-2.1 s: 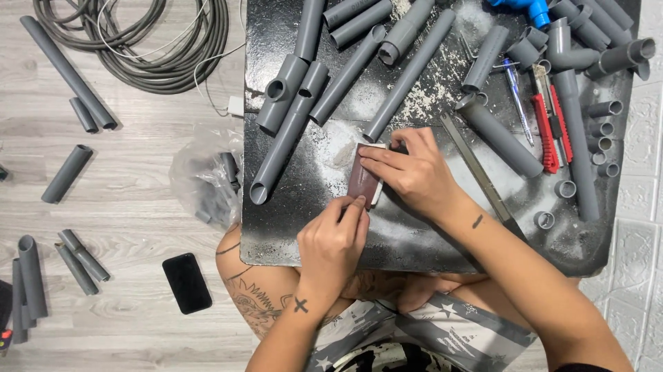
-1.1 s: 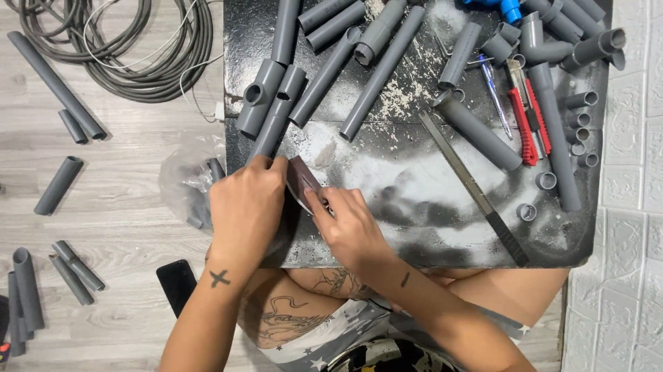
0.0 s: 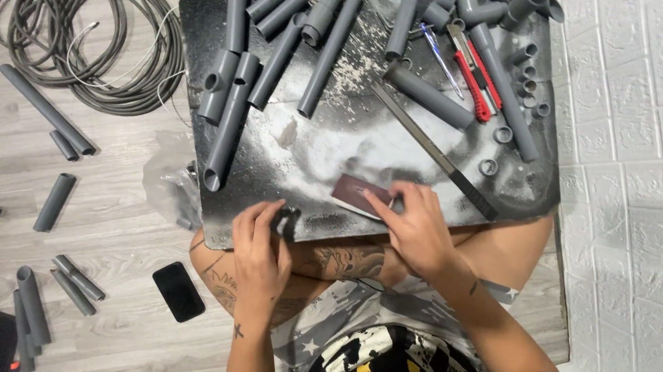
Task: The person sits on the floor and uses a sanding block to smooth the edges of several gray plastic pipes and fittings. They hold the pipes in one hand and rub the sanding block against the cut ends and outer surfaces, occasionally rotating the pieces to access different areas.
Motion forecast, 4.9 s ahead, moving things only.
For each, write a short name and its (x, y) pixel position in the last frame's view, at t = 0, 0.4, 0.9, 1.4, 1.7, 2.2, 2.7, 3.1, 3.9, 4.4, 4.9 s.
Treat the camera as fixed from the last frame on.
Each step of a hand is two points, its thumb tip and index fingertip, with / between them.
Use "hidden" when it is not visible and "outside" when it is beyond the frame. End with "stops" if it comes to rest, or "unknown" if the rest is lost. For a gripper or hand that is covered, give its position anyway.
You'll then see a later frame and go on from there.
maroon sandpaper block: (358, 196) (368, 207) (394, 206) (388, 199) (386, 196) (386, 194) (392, 189) (390, 200) (386, 190) stops
short gray pipe ring: (488, 167) (488, 167) (465, 178) (396, 213) (399, 209) (436, 212) (444, 218) (412, 211) (390, 193) stops
left hand: (278, 231)/(279, 201) (352, 225)/(353, 207) (372, 216)/(378, 194) (384, 221)/(376, 178) (382, 230)/(376, 176) (383, 214)/(376, 207) (372, 182)/(375, 184) (378, 215)/(375, 175) (381, 219)/(374, 170) stops
right hand: (390, 215)/(365, 191) (471, 213)/(469, 194) (465, 191)/(472, 175) (400, 224)/(388, 216) (397, 222)/(387, 210) (433, 219)/(435, 209) (445, 228)/(450, 216) (416, 220)/(410, 212) (391, 204)/(382, 189) (393, 204)/(385, 191) (390, 204)/(377, 194)

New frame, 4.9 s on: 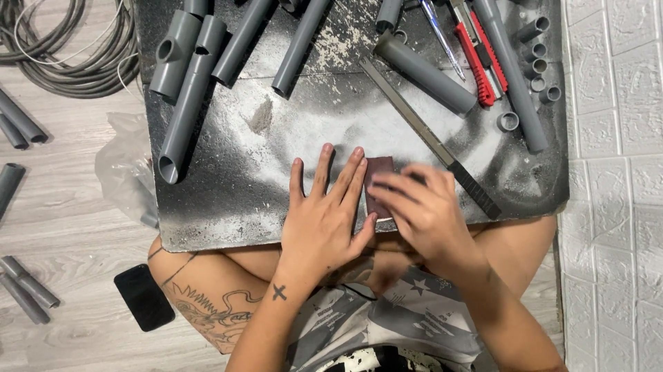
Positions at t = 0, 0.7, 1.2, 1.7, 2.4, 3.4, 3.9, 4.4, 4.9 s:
maroon sandpaper block: (378, 184) (381, 188) (378, 192) (376, 192) (381, 176) (379, 167) stops
short gray pipe ring: (387, 194) (388, 202) hidden hidden (433, 172) (469, 284) (444, 279) (423, 267) (405, 233)
left hand: (370, 218)/(362, 159) (375, 217)/(365, 161) (375, 217)/(364, 159) (376, 215)/(362, 160) (371, 205)/(375, 167) (463, 325)/(481, 302) (440, 316)/(461, 304) (427, 297)/(425, 292) (32, 166)/outside
right hand: (384, 201)/(369, 189) (389, 215)/(380, 203) (375, 184)/(370, 175) (373, 174)/(368, 164) (437, 186)/(438, 154) (460, 293)/(481, 271) (438, 284)/(456, 265) (421, 281)/(436, 254) (405, 252)/(421, 227)

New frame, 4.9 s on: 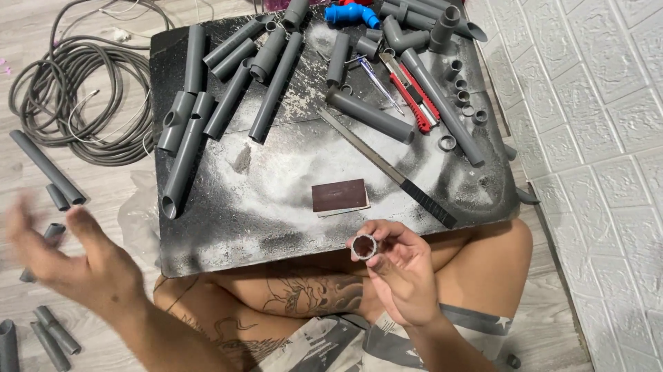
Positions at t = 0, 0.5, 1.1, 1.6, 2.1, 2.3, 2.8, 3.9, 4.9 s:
short gray pipe ring: (364, 246) (357, 245) (344, 243) (334, 240) (340, 224) (345, 223) (361, 206) (346, 205) (350, 198)
left hand: (72, 203)/(20, 197) (341, 268)/(348, 251) (324, 257)/(332, 252) (316, 254)/(320, 252) (275, 189)/(275, 193) (262, 180)/(256, 187) (244, 192)/(248, 167) (349, 218)/(336, 187) (347, 224)/(335, 182)
right hand: (366, 263)/(377, 239) (362, 263)/(370, 239) (352, 257)/(353, 236) (339, 254)/(341, 233) (344, 233)/(348, 217) (352, 230)/(354, 214) (359, 215)/(362, 200) (350, 200)/(346, 194) (352, 207)/(341, 204)

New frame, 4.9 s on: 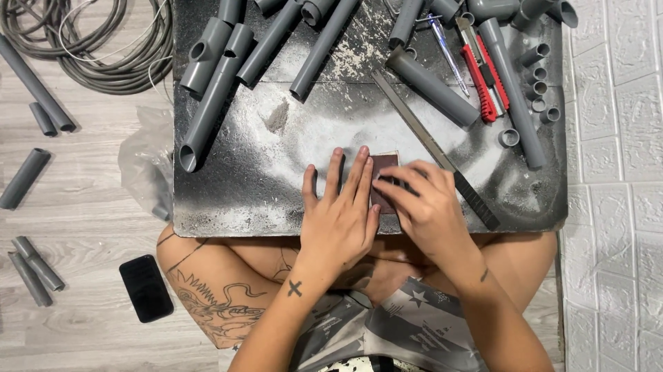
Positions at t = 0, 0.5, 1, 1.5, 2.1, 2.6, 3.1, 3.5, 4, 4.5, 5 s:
maroon sandpaper block: (383, 181) (381, 189) (383, 187) (388, 180) (382, 190) (381, 188) (387, 183) (389, 180) (385, 174) (390, 176) (392, 154)
short gray pipe ring: (384, 179) (384, 172) (389, 175) (393, 194) (387, 168) (386, 165) (392, 168) (394, 165) (391, 166) (426, 188) (422, 199)
left hand: (376, 206)/(370, 158) (377, 209)/(369, 158) (378, 208)/(369, 159) (379, 208)/(369, 161) (381, 208)/(370, 162) (381, 207)/(369, 161) (384, 204)/(372, 157) (383, 202)/(369, 154) (379, 199)/(371, 150) (382, 201)/(378, 158) (428, 221)/(416, 172)
right hand: (386, 189)/(373, 184) (385, 180)/(373, 176) (385, 185)/(373, 179) (394, 204)/(378, 199) (383, 177)/(375, 170) (383, 174)/(375, 165) (385, 176)/(378, 169) (392, 173)/(388, 154) (393, 175)/(383, 172) (440, 186)/(421, 171) (436, 202)/(424, 187)

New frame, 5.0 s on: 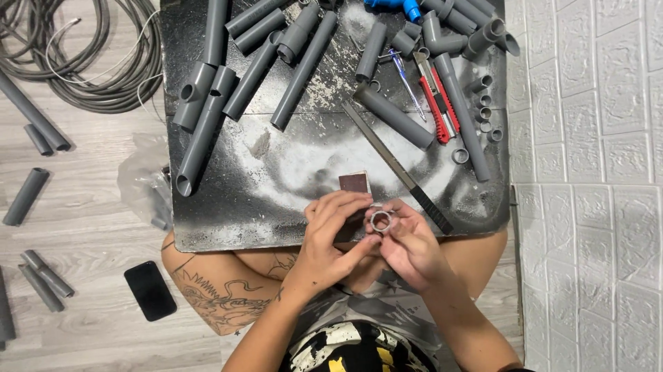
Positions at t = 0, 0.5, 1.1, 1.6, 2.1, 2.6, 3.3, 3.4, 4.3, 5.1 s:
maroon sandpaper block: (354, 186) (360, 204) (379, 211) (382, 198) (366, 211) (398, 198) (358, 202) (373, 188) (361, 214) (365, 219)
short gray pipe ring: (380, 220) (321, 228) (347, 231) (354, 218) (351, 216) (330, 202) (340, 214) (340, 219) (341, 219) (351, 221)
left hand: (382, 240)/(373, 201) (329, 242)/(315, 225) (348, 246)/(342, 216) (359, 234)/(355, 220) (352, 226)/(356, 212) (334, 213)/(334, 204) (341, 223)/(342, 216) (345, 231)/(344, 224) (348, 228)/(345, 225) (356, 230)/(353, 230)
right hand: (393, 220)/(384, 207) (360, 207)/(360, 170) (375, 215)/(384, 212) (393, 231)/(383, 206) (368, 243)/(357, 206) (402, 231)/(395, 205) (370, 235)/(361, 209) (389, 231)/(380, 189) (361, 249)/(361, 206) (360, 252)/(357, 204)

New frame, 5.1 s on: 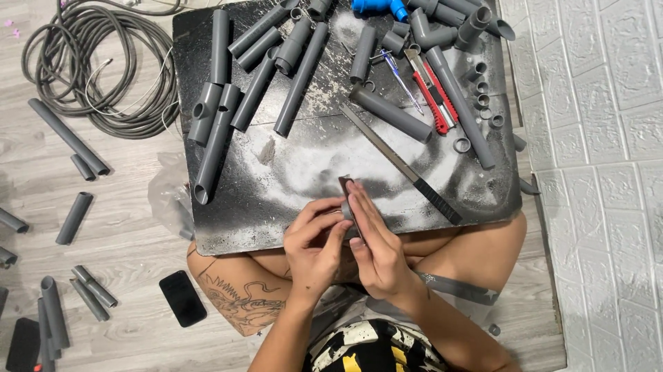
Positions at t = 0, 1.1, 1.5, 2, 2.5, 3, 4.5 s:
maroon sandpaper block: (349, 203) (349, 215) (343, 211) (342, 215) (329, 213) (330, 211) (365, 217)
short gray pipe ring: (346, 211) (343, 213) (344, 215) (341, 218) hidden hidden (340, 259)
left hand: (352, 219)/(349, 220) (344, 227)/(344, 217) (342, 223)/(346, 215) (344, 230)/(342, 216) (332, 226)/(330, 213) (332, 226)/(330, 211) (340, 268)/(331, 237)
right hand: (353, 237)/(348, 193) (353, 249)/(348, 210) (356, 245)/(348, 208) (351, 252)/(348, 218) (336, 248)/(335, 213) (333, 243)/(335, 209) (363, 222)/(365, 210)

